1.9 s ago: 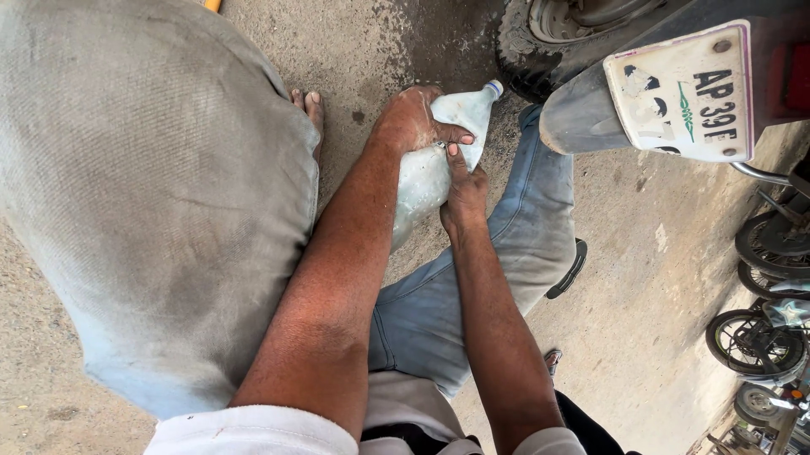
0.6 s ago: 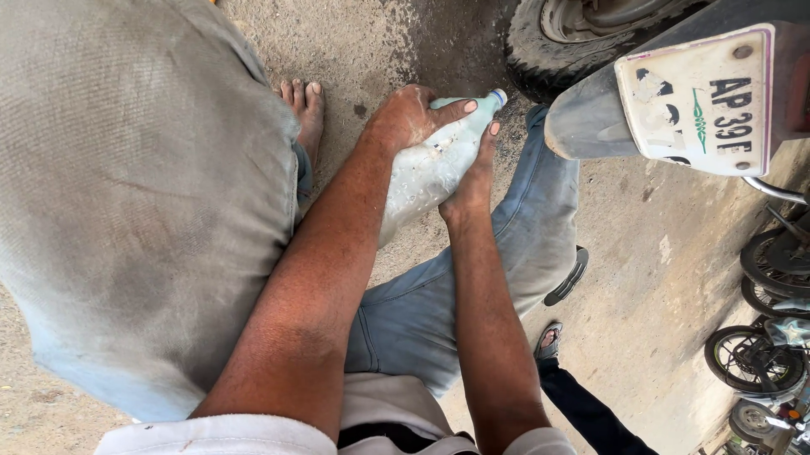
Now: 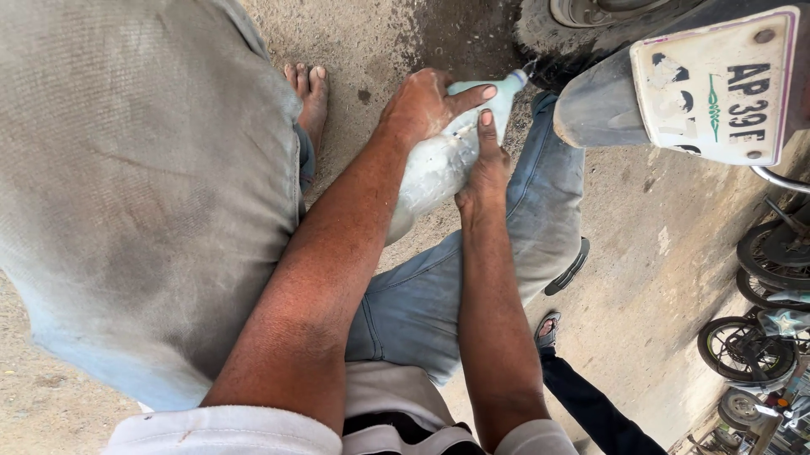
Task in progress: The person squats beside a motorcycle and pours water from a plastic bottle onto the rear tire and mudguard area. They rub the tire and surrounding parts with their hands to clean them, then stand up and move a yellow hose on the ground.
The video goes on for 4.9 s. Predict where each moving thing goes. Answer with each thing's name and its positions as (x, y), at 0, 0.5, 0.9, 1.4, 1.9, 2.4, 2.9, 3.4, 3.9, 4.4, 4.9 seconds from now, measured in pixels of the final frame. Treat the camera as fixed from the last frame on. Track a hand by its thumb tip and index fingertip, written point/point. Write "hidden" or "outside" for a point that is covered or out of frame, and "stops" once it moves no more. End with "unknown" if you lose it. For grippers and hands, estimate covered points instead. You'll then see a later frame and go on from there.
plastic water bottle: (447, 149) (447, 144) (453, 146) (453, 150) (454, 168) (454, 154) (443, 154) (448, 153) (457, 154) (464, 150) (451, 144)
scooter rear wheel: (589, 25) (589, 25) (589, 25) (589, 25) (589, 25) (589, 25) (589, 25) (618, 55) (598, 50) stops
left hand: (501, 95)/(459, 89) (489, 93)/(449, 92) (489, 107)/(447, 102) (488, 109)/(445, 109) (515, 125)/(477, 116) (494, 116)/(457, 97) (480, 109)/(434, 109) (486, 114)/(437, 116) (510, 119)/(465, 105) (511, 114)/(471, 89) (490, 102)/(444, 100)
right hand: (489, 118)/(473, 127) (483, 112)/(468, 118) (569, 95)/(573, 112) (578, 136)/(569, 142) (494, 137)/(489, 142) (483, 132)/(477, 130) (542, 106)/(560, 122) (596, 109)/(597, 115) (485, 131)/(476, 137) (489, 125)/(497, 127) (540, 99)/(542, 112)

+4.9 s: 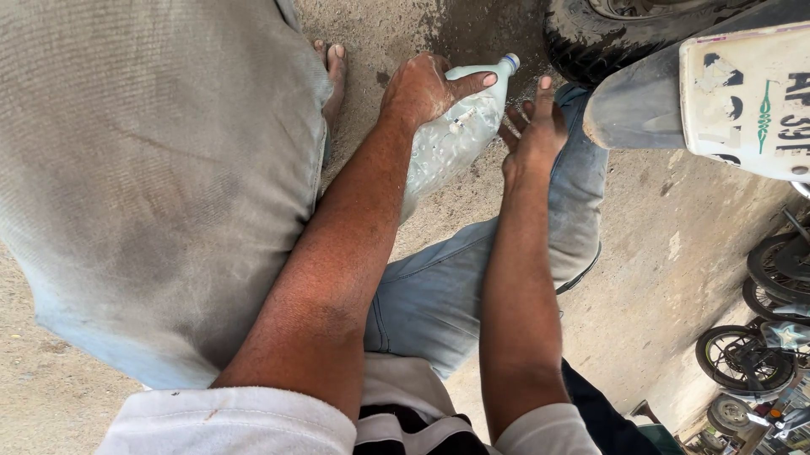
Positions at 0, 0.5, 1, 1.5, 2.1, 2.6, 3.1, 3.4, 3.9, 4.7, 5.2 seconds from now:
plastic water bottle: (453, 131) (453, 140) (467, 138) (449, 138) (437, 134) (432, 132) (464, 140) (477, 145) (454, 132) (447, 139) (464, 142)
scooter rear wheel: (618, 25) (633, 35) (600, 27) (600, 27) (600, 27) (597, 21) (601, 39) stops
left hand: (495, 87)/(447, 86) (492, 95)/(443, 107) (513, 94)/(475, 84) (509, 91)/(473, 85) (476, 81)/(426, 87) (466, 76)/(418, 89) (508, 97)/(479, 78) (523, 104)/(490, 87) (499, 93)/(459, 89) (482, 86)/(437, 102) (525, 98)/(484, 89)
right hand: (547, 85)/(547, 100) (608, 80)/(614, 87) (496, 111)/(496, 107) (485, 108)/(485, 114) (513, 91)/(503, 108) (594, 95)/(590, 84) (496, 117)/(494, 112) (506, 122)/(504, 118) (519, 104)/(505, 98) (495, 113)/(480, 129) (506, 118)/(501, 117)

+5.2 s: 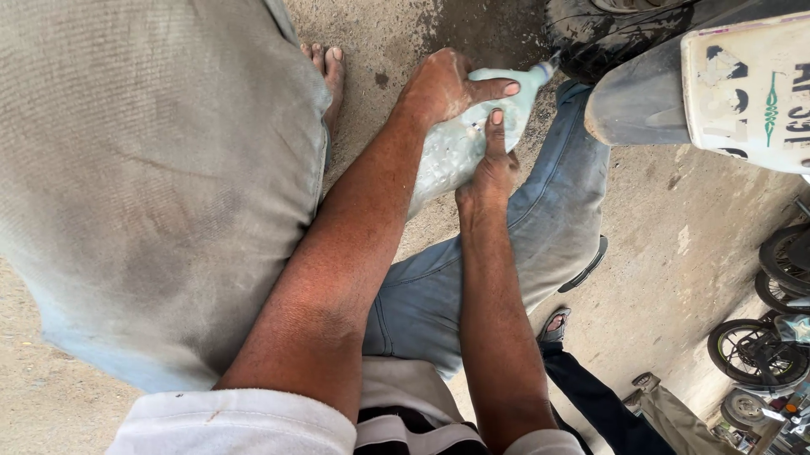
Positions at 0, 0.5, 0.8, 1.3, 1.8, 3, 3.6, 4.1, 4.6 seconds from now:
plastic water bottle: (463, 136) (458, 130) (445, 136) (440, 129) (450, 140) (431, 136) (454, 144) (435, 144) (433, 138)
scooter rear wheel: (613, 25) (613, 25) (601, 39) (590, 36) (590, 36) (575, 26) (576, 37) stops
left hand: (524, 91)/(483, 82) (505, 80)/(458, 69) (485, 101)/(437, 98) (478, 89)/(431, 92) (507, 88)/(463, 90) (465, 91)/(420, 84) (495, 95)/(449, 98) (485, 88)/(443, 95) (467, 106)/(423, 95)
right hand: (505, 112)/(500, 110) (508, 102)/(492, 102) (567, 77)/(578, 88) (513, 102)/(512, 123) (491, 107)/(484, 114) (572, 74)/(575, 75) (485, 118)/(480, 119) (472, 113)/(468, 118) (553, 88)/(567, 99)

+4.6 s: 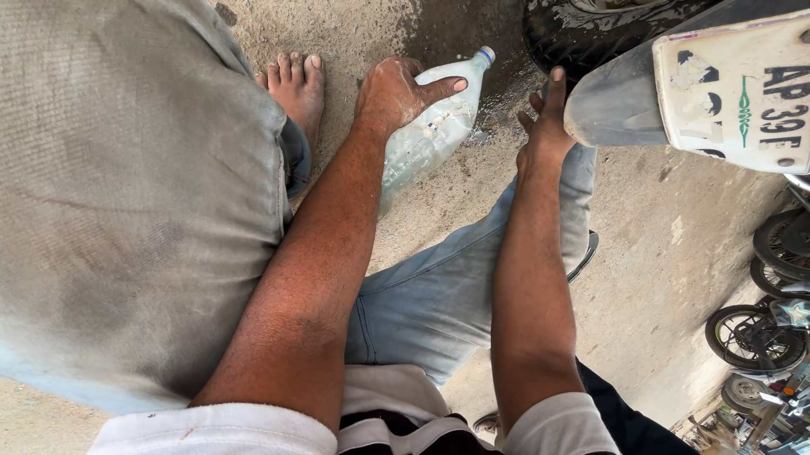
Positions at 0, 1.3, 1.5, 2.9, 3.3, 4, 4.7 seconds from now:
plastic water bottle: (430, 129) (467, 74) (471, 54) (516, 223) (502, 294) (455, 236) (492, 241)
yellow hose: hidden outside outside outside outside outside (520, 246)
left hand: (464, 94)/(419, 84) outside/(469, 16) outside/(473, 4) (746, 222)/(611, 181) (641, 296)/(573, 293) (460, 239)/(452, 187) (473, 274)/(459, 243)
right hand: (555, 71)/(571, 81) (461, 75)/(508, 49) (439, 79)/(517, 36) (453, 205)/(543, 150) (429, 295)/(529, 213) (612, 293)/(646, 269) (507, 319)/(495, 322)

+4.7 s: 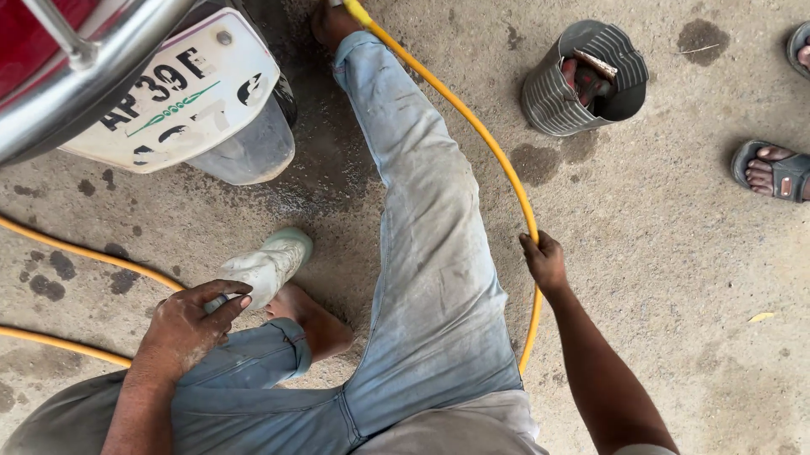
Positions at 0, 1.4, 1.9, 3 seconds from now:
plastic water bottle: (259, 270) (253, 323) (246, 346) (289, 359)
yellow hose: (506, 164) (505, 239) (19, 294) (449, 326)
ribbed metal can: (583, 80) (544, 260) (585, 274) (510, 274)
left hand: (248, 304)/(242, 295) (257, 330)/(251, 312) (262, 342)/(243, 326) (312, 421)/(300, 411)
right hand: (521, 237)/(521, 248) (515, 288)/(534, 240) (494, 302)/(505, 265) (506, 297)/(509, 287)

